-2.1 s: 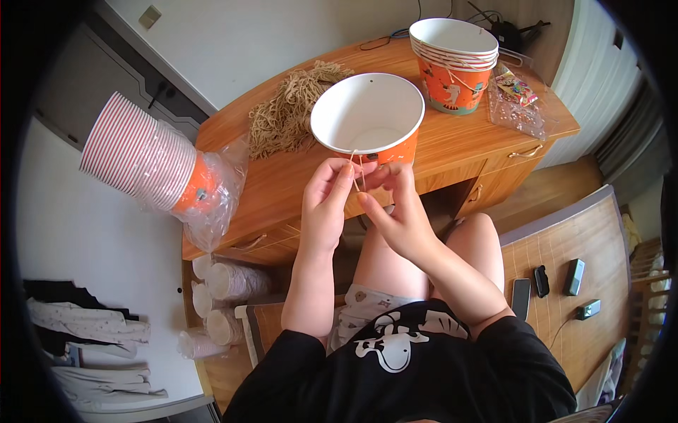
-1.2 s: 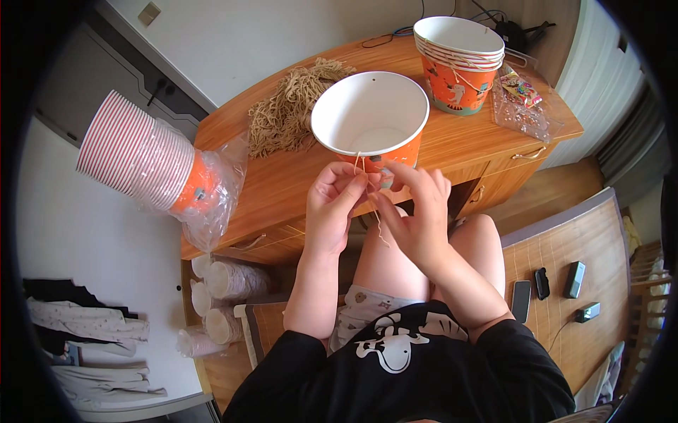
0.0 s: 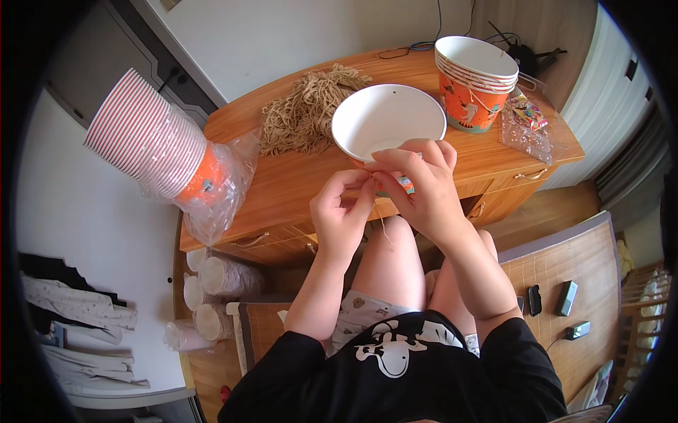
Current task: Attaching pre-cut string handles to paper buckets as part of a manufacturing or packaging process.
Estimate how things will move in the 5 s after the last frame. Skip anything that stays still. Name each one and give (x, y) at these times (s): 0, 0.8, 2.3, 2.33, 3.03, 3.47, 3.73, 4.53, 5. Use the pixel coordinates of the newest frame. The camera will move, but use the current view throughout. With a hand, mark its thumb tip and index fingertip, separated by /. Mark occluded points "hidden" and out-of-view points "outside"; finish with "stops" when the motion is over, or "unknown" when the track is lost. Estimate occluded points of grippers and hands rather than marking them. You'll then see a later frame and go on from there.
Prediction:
orange paper bucket: (388, 129) (388, 129) (395, 131) (396, 131) (401, 134) (399, 132) (401, 134) (434, 193) (422, 197)
tan string handle: (380, 209) (381, 204) (390, 180) (391, 180) (399, 191) (403, 187) (407, 199) (450, 214) (447, 165)
left hand: (369, 182)/(367, 172) (369, 178)/(366, 168) (383, 175)/(387, 154) (384, 174)/(389, 155) (388, 166)/(392, 158) (391, 174)/(398, 162) (395, 176)/(403, 169) (394, 222)/(339, 123) (327, 154)/(296, 130)
right hand: (381, 175)/(377, 161) (383, 176)/(391, 158) (401, 173)/(405, 160) (401, 174)/(404, 162) (409, 193)/(444, 169) (400, 204)/(419, 182) (408, 213)/(426, 195) (532, 255)/(517, 245) (495, 181)/(481, 177)

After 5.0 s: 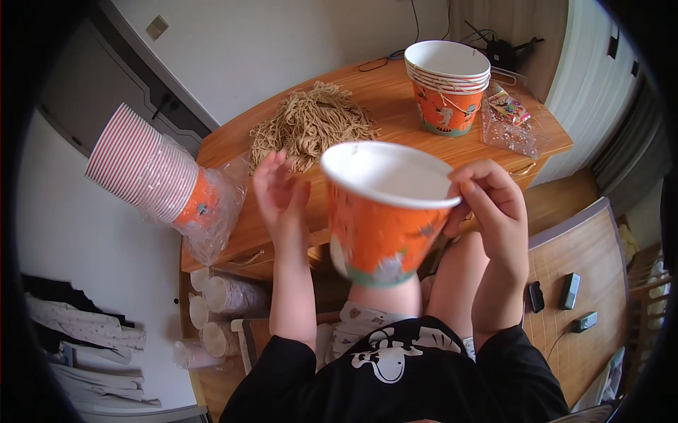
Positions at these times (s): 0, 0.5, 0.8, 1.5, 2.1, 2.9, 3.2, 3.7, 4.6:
orange paper bucket: (387, 209) (381, 157) (379, 155) (376, 155) (376, 153) (372, 158) (371, 158) (362, 161) (371, 161)
tan string handle: (413, 174) (385, 146) (391, 145) (378, 158) (379, 163) (378, 162) (376, 161) (387, 192) (380, 124)
left hand: (301, 175)/(272, 153) (374, 202)/(410, 211) (359, 203)/(376, 207) (336, 216)/(336, 243) (343, 235)/(346, 254) (365, 238)/(366, 232) (358, 230)/(355, 225) (356, 202)/(351, 207) (361, 195)/(354, 190)
right hand: (465, 185)/(449, 182) (390, 193)/(382, 182) (390, 195)/(383, 183) (391, 212)/(381, 188) (376, 226)/(368, 212) (374, 245)/(354, 233) (373, 231)/(362, 225) (370, 167)/(359, 160) (370, 176)/(356, 165)

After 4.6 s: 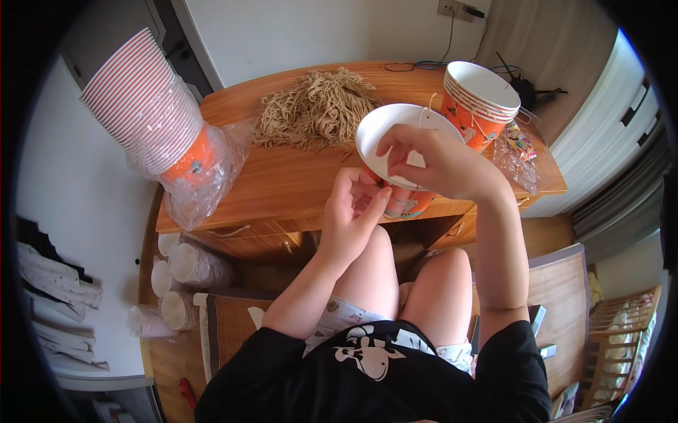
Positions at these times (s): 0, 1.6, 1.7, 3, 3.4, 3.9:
orange paper bucket: (403, 159) (412, 153) (411, 153) (409, 145) stops
tan string handle: (422, 127) (425, 166) (425, 165) (417, 150) stops
right hand: (400, 173)/(388, 159) (410, 216)/(420, 198) (411, 213)/(423, 195) (395, 190)/(393, 175) (392, 193)/(384, 174) (392, 196)/(385, 173)

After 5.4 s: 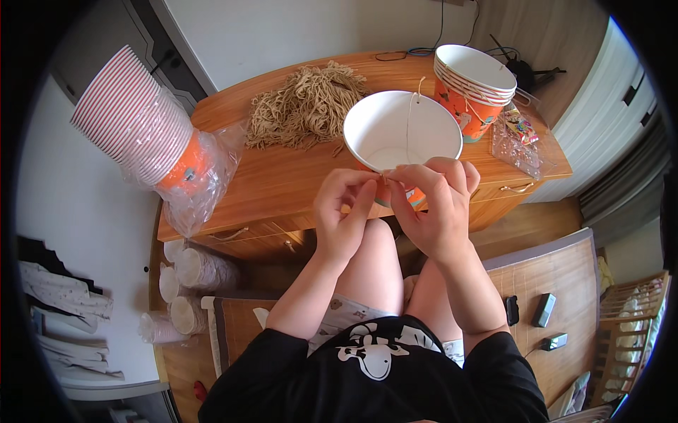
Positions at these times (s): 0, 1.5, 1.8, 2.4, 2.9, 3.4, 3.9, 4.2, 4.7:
orange paper bucket: (403, 140) (404, 140) (410, 143) (410, 148) (414, 76) (481, 54) (478, 67) stops
tan string handle: (408, 148) (421, 148) (426, 181) (414, 196) (396, 127) (470, 59) (466, 84) stops
left hand: (376, 186)/(375, 172) (394, 187)/(399, 179) (381, 175)/(383, 170) (386, 187)/(389, 172) (355, 99)/(363, 92) (459, 39)/(459, 25) (142, 64)/(135, 39) (89, 91)/(87, 79) (105, 78)/(106, 74)
right hand: (393, 184)/(396, 169) (412, 193)/(432, 172) (431, 197)/(449, 176) (450, 193)/(457, 187) (415, 218)/(431, 200) (452, 208)/(466, 202) (451, 203)/(460, 196) (385, 164)/(384, 158) (366, 119)/(362, 120)

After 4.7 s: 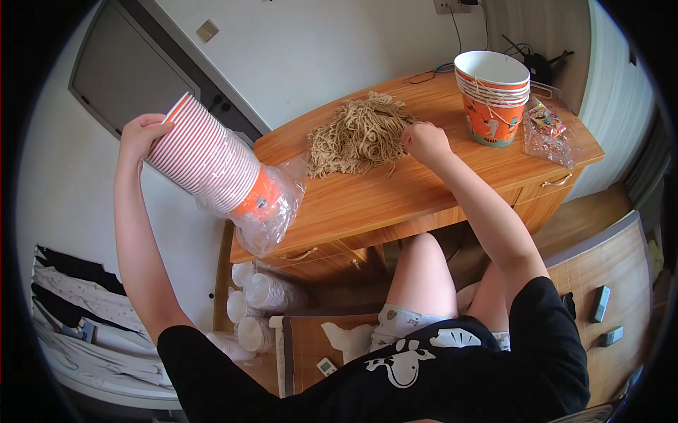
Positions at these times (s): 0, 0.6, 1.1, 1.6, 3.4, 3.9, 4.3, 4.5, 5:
orange paper bucket: (174, 113) (144, 95) (389, 135) (431, 162) (420, 158) stops
tan string handle: hidden hidden hidden (523, 292) (450, 262) (428, 246) (429, 244) (429, 243) (429, 228)
left hand: (169, 122)/(168, 119) (134, 85)/(135, 75) (328, 128)/(336, 120) (376, 171)/(386, 169) (445, 235)/(450, 251) (425, 209)/(423, 218) (420, 195)/(420, 207) (418, 196)/(418, 209) (423, 214)/(425, 221)
right hand: (410, 141)/(407, 142) (410, 141)/(413, 141) (622, 229)/(591, 242) (548, 299)/(524, 288) (450, 247)/(455, 237) (439, 205)/(455, 195) (449, 197)/(462, 190) (449, 195)/(461, 189) (440, 213)/(429, 198)

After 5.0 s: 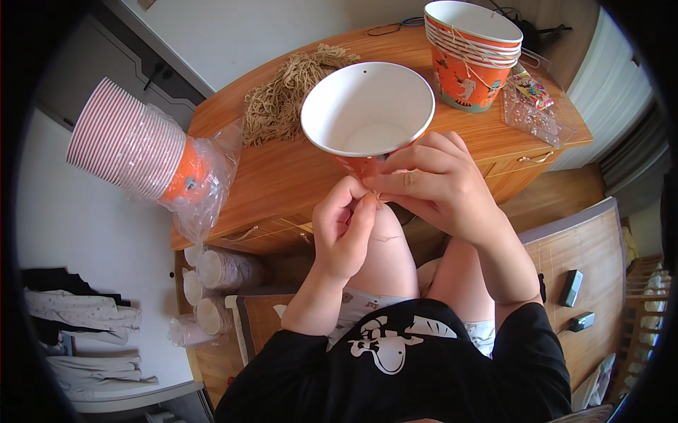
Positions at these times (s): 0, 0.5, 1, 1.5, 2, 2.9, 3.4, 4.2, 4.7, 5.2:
tan string handle: (379, 217) (379, 209) (381, 209) (380, 233) (384, 159) (388, 203) (384, 196) (374, 198) (386, 200) (373, 186)
left hand: (371, 198)/(374, 206) (371, 202)/(368, 205) (375, 202)/(370, 201) (372, 172)/(361, 187) (376, 159)/(368, 170) (354, 170)/(370, 169) (361, 171)/(379, 170) (371, 179)/(376, 165) (370, 179)/(378, 165) (372, 185)/(368, 172)
right hand: (394, 196)/(379, 179) (393, 202)/(389, 184) (393, 202)/(394, 195) (403, 188)/(411, 179) (401, 146)/(406, 135) (382, 159)/(381, 149) (379, 205)/(396, 190) (378, 219)/(397, 204) (388, 188)/(388, 173) (393, 183)/(389, 173)

